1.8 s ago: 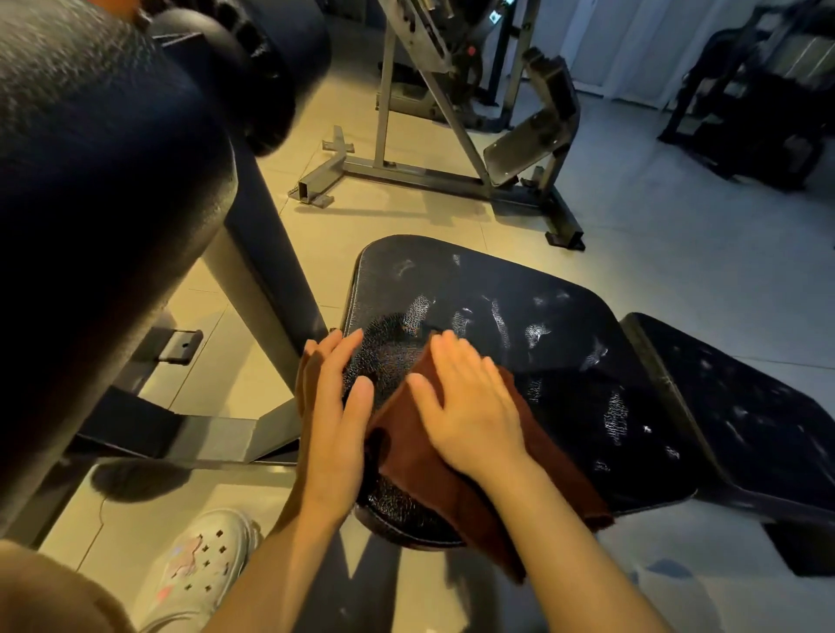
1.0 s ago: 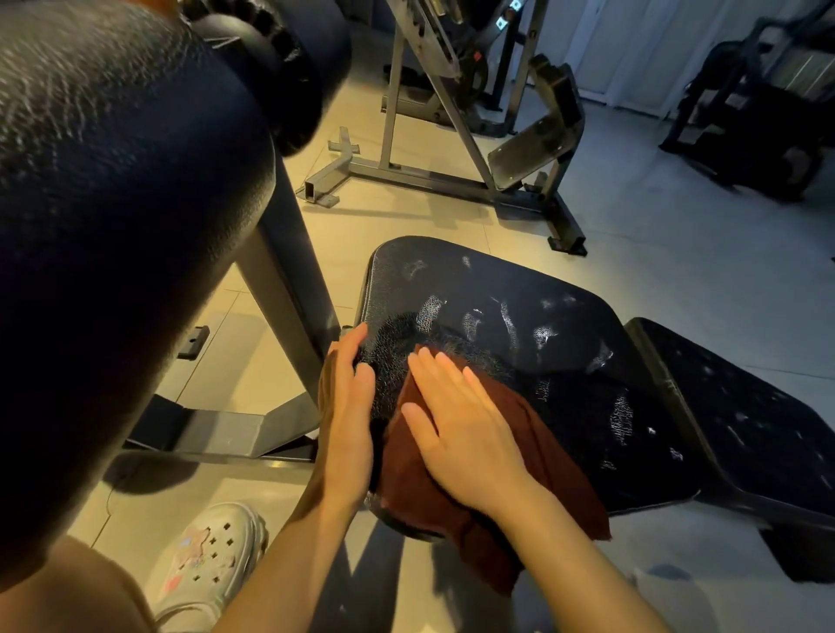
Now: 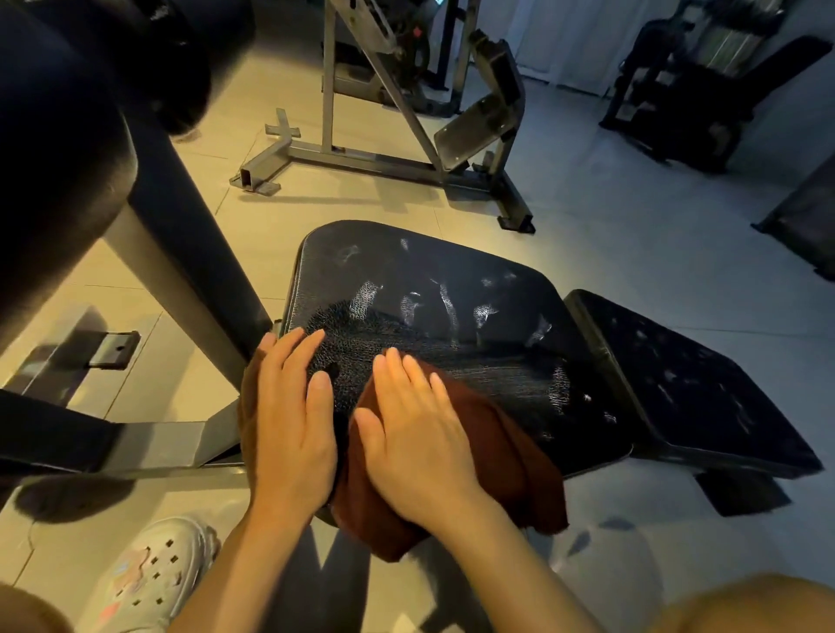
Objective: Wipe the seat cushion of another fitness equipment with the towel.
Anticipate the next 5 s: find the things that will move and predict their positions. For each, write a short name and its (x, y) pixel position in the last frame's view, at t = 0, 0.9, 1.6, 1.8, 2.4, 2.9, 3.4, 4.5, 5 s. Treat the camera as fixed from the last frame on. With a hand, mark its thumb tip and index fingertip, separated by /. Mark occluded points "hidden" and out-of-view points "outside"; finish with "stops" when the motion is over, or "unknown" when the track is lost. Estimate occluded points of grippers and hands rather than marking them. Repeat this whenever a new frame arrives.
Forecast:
brown towel: (450, 463) (495, 462) (495, 456) (504, 470) (540, 458) (541, 433) (487, 448) (483, 454) (474, 437)
left hand: (313, 370)/(317, 329) (397, 404)/(395, 376) (397, 399)/(392, 362) (399, 394)/(388, 352) (403, 398)/(393, 357) (401, 398)/(391, 355) (395, 395)/(385, 353) (386, 395)/(381, 352) (385, 394)/(381, 347)
right hand: (367, 413)/(378, 347) (473, 415)/(500, 360) (431, 410)/(448, 350) (490, 423)/(520, 371) (539, 430)/(549, 373) (504, 394)/(497, 340) (528, 440)/(562, 395) (537, 430)/(534, 376) (428, 396)/(412, 342)

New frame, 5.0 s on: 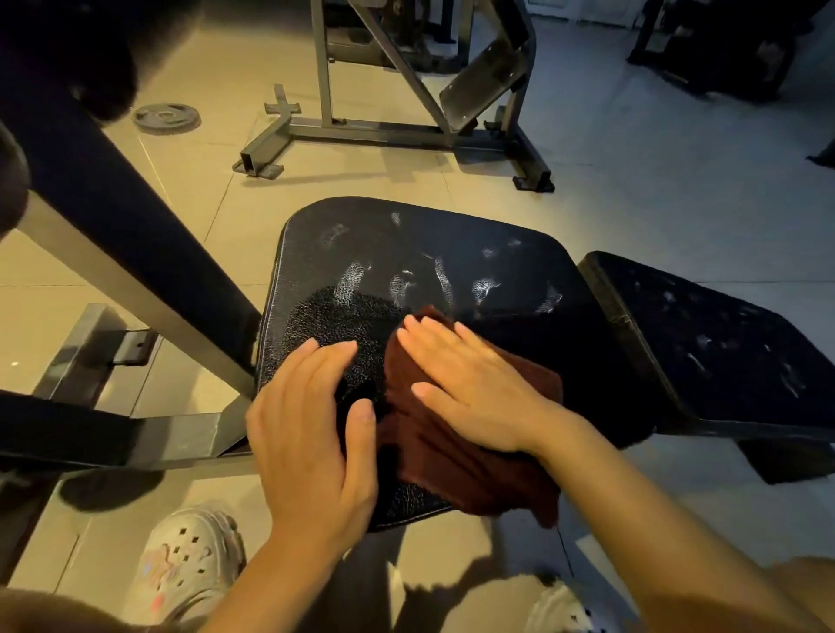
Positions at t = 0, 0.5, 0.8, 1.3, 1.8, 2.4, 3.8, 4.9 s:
brown towel: (470, 424) (419, 465) (392, 452) (351, 500) (347, 484) (338, 503) (397, 533) (516, 470)
left hand: (353, 391)/(350, 338) (228, 383)/(251, 351) (209, 416)/(230, 365) (177, 394)/(204, 363) (177, 412)/(205, 379) (150, 467)/(192, 420) (179, 503)/(208, 438) (406, 449)/(403, 386)
right hand: (416, 384)/(400, 325) (428, 437)/(431, 359) (317, 376)/(329, 313) (248, 535)/(261, 434) (246, 458)/(285, 359) (276, 500)/(261, 453) (406, 495)/(455, 439) (587, 445)/(616, 449)

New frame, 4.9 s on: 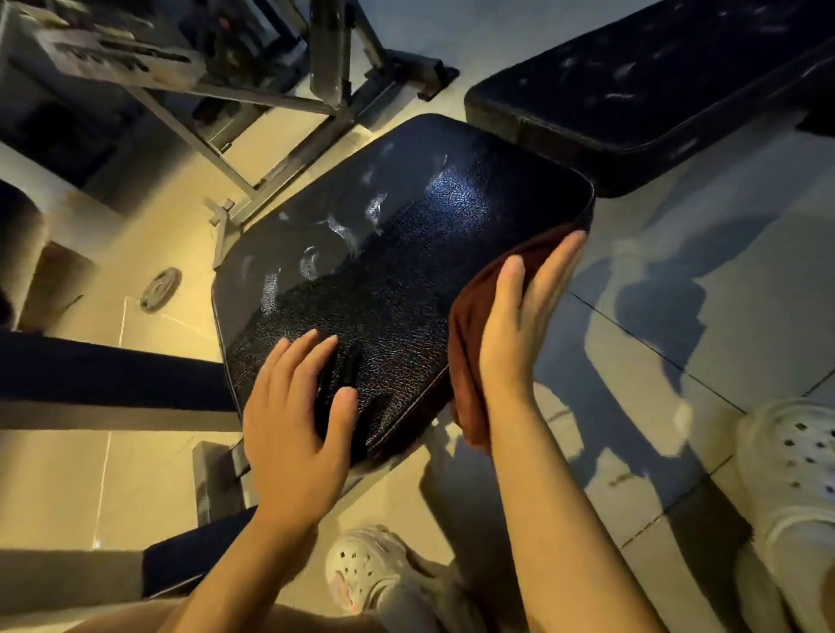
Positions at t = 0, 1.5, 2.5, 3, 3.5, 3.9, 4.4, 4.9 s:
brown towel: (489, 326) (530, 278) (505, 294) (372, 423) (436, 415) (418, 418) (356, 442) (507, 303)
left hand: (344, 377)/(333, 334) (324, 384)/(316, 335) (317, 381)/(311, 337) (183, 590)/(210, 531) (226, 614)/(257, 583) (212, 625)/(254, 583) (212, 512)/(213, 483) (312, 352)/(297, 335)
right hand: (516, 256)/(572, 238) (552, 201)/(618, 188) (450, 245)/(485, 193) (279, 470)/(247, 404) (422, 447)/(360, 374) (399, 456)/(354, 381) (262, 466)/(232, 389) (468, 232)/(474, 180)

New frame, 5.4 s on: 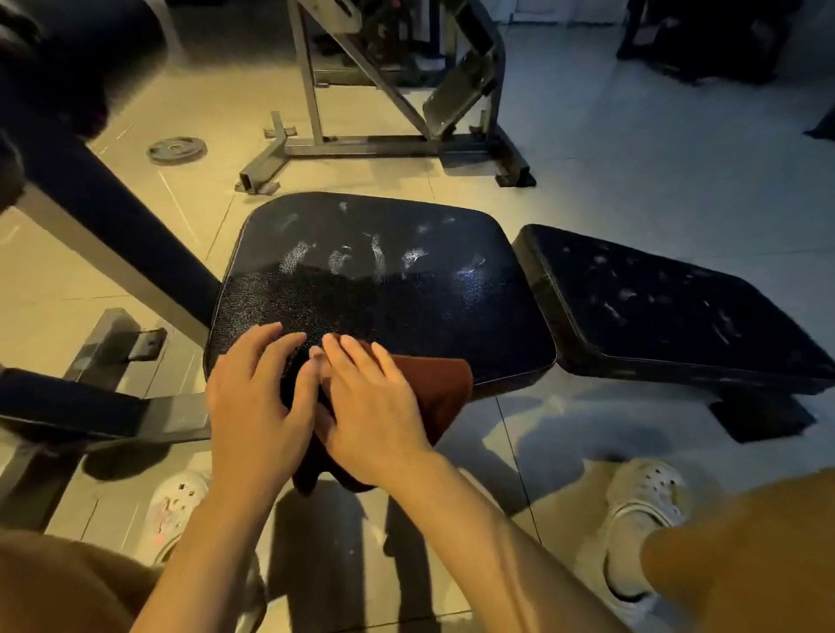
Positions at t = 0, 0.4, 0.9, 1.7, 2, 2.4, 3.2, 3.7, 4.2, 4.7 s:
brown towel: (391, 405) (494, 376) (548, 402) (717, 356) (700, 362) (656, 362) (609, 331) (611, 338) (655, 340) (605, 337)
left hand: (308, 357)/(302, 335) (369, 359)/(358, 341) (456, 399)/(450, 381) (627, 392)/(639, 376) (611, 355)/(624, 347) (611, 260)/(604, 257) (558, 310)/(542, 296) (556, 305)/(538, 283) (551, 309)/(542, 289) (562, 308)/(545, 289)
right hand: (307, 400)/(318, 351) (454, 414)/(445, 342) (540, 379)/(530, 324) (724, 285)/(716, 250) (733, 312)/(749, 310) (678, 339)/(716, 356) (619, 304)/(627, 281) (576, 309)/(564, 278) (660, 303)/(673, 292) (578, 308)/(576, 278)

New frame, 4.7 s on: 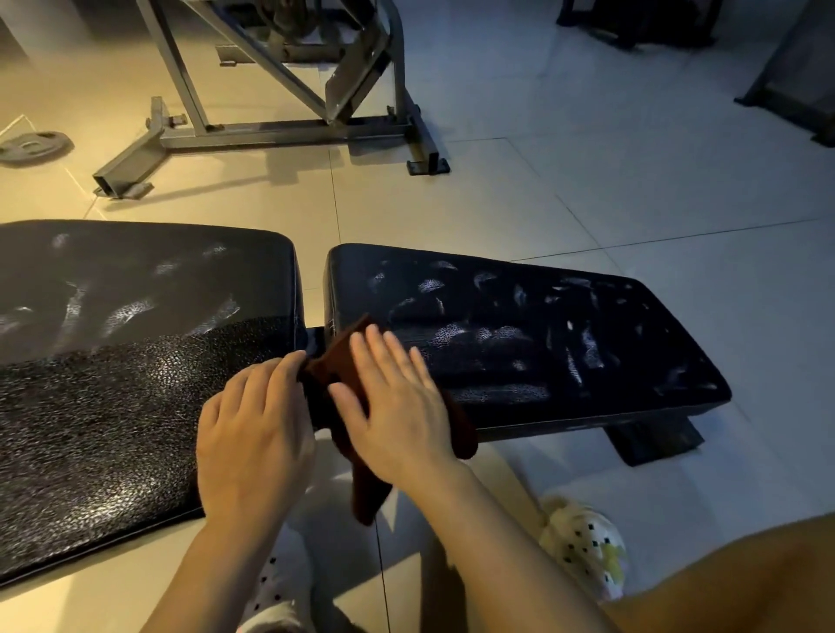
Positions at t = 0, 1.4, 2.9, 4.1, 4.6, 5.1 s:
brown towel: (385, 411) (422, 389) (399, 418) (424, 416) (394, 414) (487, 405)
left hand: (296, 389)/(290, 356) (322, 390)/(310, 367) (356, 413)/(376, 359) (343, 402)/(373, 356) stops
right hand: (336, 380)/(360, 327) (417, 346)/(443, 312) (397, 399)/(412, 373) (475, 402)/(512, 433) (407, 407)/(465, 442) (520, 397)/(553, 428)

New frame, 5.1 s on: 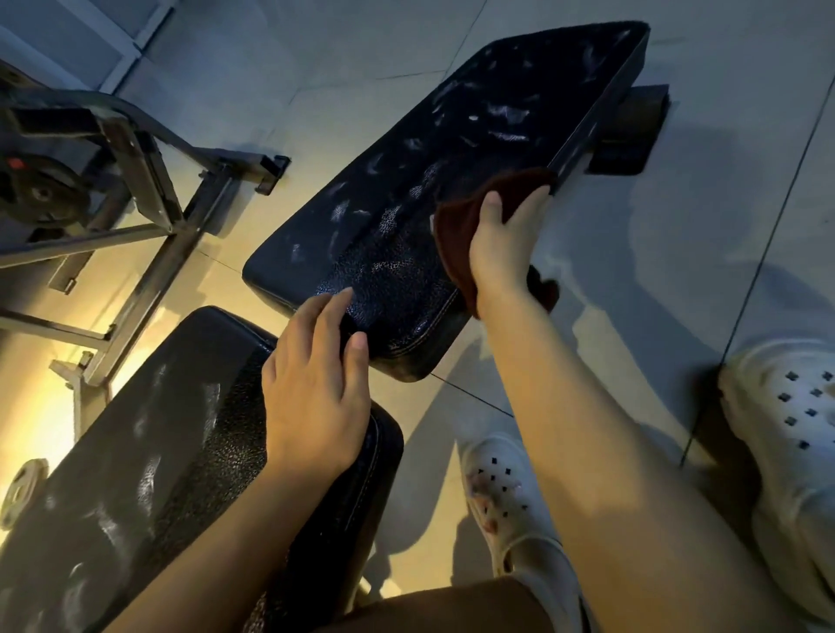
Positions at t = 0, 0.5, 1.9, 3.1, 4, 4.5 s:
brown towel: (480, 235) (418, 344) (460, 301) (493, 216) (507, 228) (449, 386)
right hand: (491, 194)/(545, 189) (392, 334)/(461, 301) (471, 263)/(503, 255) (505, 163)/(537, 147) (514, 181)/(547, 180) (416, 353)/(457, 307)

